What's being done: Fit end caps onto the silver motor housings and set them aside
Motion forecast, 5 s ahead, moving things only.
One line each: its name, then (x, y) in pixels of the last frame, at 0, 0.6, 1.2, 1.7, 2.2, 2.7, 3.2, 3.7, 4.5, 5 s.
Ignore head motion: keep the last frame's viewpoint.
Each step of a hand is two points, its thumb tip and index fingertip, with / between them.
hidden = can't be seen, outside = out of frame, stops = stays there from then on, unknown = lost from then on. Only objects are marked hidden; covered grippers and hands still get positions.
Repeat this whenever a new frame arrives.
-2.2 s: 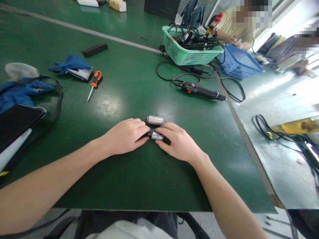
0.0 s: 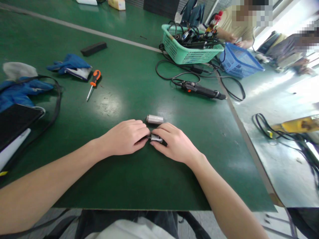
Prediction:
short silver motor: (157, 138) (156, 138) (157, 138) (158, 138) (159, 137) (159, 137) (158, 138) (182, 129) (223, 118) (223, 118)
long silver motor: (155, 119) (155, 119) (155, 119) (155, 119) (155, 119) (155, 119) (155, 119) (155, 119) (155, 119) (161, 132)
left hand: (147, 138)/(145, 139) (146, 138)/(145, 139) (146, 138)/(144, 138) (145, 137)/(144, 137) (145, 135)/(143, 136) (145, 136)/(144, 136) (147, 138)/(145, 138) (148, 139)/(143, 136) (147, 134)/(143, 136) (147, 133)/(147, 130)
right hand: (153, 142)/(152, 138) (153, 142)/(152, 138) (154, 142)/(152, 138) (155, 141)/(153, 137) (156, 140)/(153, 135) (156, 140)/(153, 135) (156, 140)/(153, 136) (181, 130)/(175, 128) (166, 120)/(164, 109) (161, 135)/(155, 129)

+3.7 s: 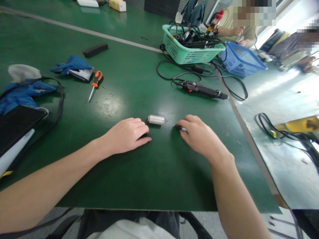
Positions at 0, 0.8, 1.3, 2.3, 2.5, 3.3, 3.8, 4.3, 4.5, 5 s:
short silver motor: (183, 129) (225, 118) stops
long silver motor: (156, 120) (156, 120) (162, 132) (160, 135) stops
left hand: (149, 139)/(144, 136) (149, 134)/(145, 136) (148, 133)/(149, 130) (150, 136)/(147, 135) (150, 135)/(148, 135) (148, 134)/(145, 135) (148, 134)/(146, 135) (150, 135)/(147, 135) stops
right hand: (182, 130)/(176, 128) (167, 120)/(165, 109) (162, 135)/(156, 129) (156, 139)/(154, 133) stops

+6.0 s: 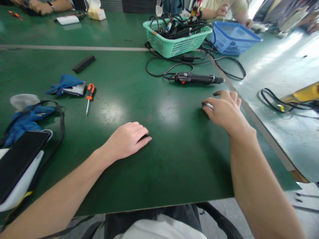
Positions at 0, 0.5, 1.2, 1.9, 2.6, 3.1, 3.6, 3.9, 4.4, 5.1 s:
short silver motor: hidden hidden hidden (158, 121) (156, 118) (156, 121) (156, 119) (155, 117) (155, 118) (153, 106)
long silver motor: (209, 106) (207, 107) (156, 130) (158, 129) (158, 129) (158, 129) (159, 128) (159, 133) (157, 132) (160, 134)
left hand: (151, 138)/(145, 138) (150, 138)/(145, 138) (142, 131)/(143, 130) (147, 133)/(145, 134) (147, 134)/(146, 133) (147, 134)/(146, 133) (150, 134)/(153, 126) (153, 139)/(155, 135) (151, 138)/(154, 132) (151, 139)/(153, 131)
right hand: (203, 106)/(203, 104) (201, 109)/(199, 105) (155, 134)/(146, 126) (160, 135)/(154, 128) (160, 133)/(152, 117) (160, 134)/(153, 124) (159, 132)/(153, 120) (161, 125)/(154, 114) (160, 126)/(155, 116) (157, 139)/(158, 133)

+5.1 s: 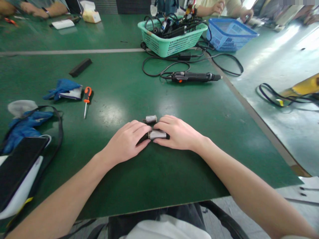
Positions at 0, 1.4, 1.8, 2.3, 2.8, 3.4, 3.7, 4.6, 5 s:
long silver motor: (158, 135) (159, 138) (159, 138) (159, 137) (160, 134) (160, 134) (160, 135) (155, 137) (199, 98)
left hand: (149, 140)/(150, 132) (148, 139)/(147, 139) (148, 139)/(148, 139) (147, 138)/(146, 139) (143, 135)/(143, 135) (146, 136)/(145, 136) (147, 137)/(146, 135) (151, 142)/(140, 136) (146, 138)/(140, 137)
right hand: (154, 140)/(155, 133) (152, 144)/(151, 136) (153, 144)/(152, 136) (154, 143)/(152, 136) (155, 139)/(153, 132) (156, 139)/(153, 133) (156, 139)/(153, 133) (159, 137)/(153, 136) (200, 101)/(196, 97)

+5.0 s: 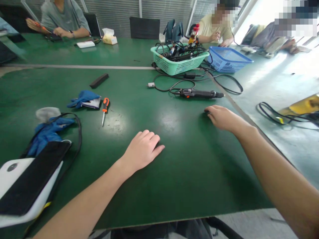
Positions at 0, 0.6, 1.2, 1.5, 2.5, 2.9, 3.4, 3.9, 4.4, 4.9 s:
short silver motor: (151, 85) (158, 101) (167, 124) (170, 143) (170, 145) (171, 145) (171, 145) stops
long silver motor: (209, 113) (216, 112) stops
left hand: (163, 147)/(156, 145) (160, 145)/(156, 145) (158, 142)/(155, 143) (162, 146)/(160, 145) (162, 147)/(161, 149) (162, 147)/(160, 148) (161, 147)/(159, 148) stops
right hand: (209, 115)/(204, 111) (151, 93)/(148, 86) (169, 126)/(165, 122) (171, 147)/(166, 142) (168, 149)/(164, 145) (168, 149)/(164, 145) (169, 149)/(164, 144) (169, 148)/(165, 143) stops

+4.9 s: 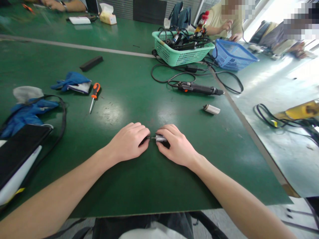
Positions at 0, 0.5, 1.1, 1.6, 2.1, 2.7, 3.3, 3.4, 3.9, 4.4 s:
short silver motor: (161, 138) (161, 138) (199, 124) (222, 116) (223, 115) (198, 122) (168, 130) (168, 131) (157, 139) (156, 139)
long silver motor: (212, 110) (212, 110) (212, 110) (212, 110) (211, 109) (159, 118) (153, 120) stops
left hand: (147, 139)/(146, 141) (149, 140)/(147, 140) (153, 144)/(146, 140) (152, 142)/(146, 141) (151, 142)/(146, 141) (146, 134)/(143, 135) (142, 131)/(141, 132) (143, 131)/(142, 131) (145, 132)/(145, 131) (149, 141)/(148, 141)
right hand: (159, 141)/(155, 136) (159, 141)/(154, 136) (172, 136)/(163, 133) (225, 120)/(219, 115) (213, 114)/(220, 102) (162, 122)/(158, 113) (162, 129)/(164, 119) (162, 131)/(164, 126) (157, 144)/(153, 135) (157, 143)/(150, 137)

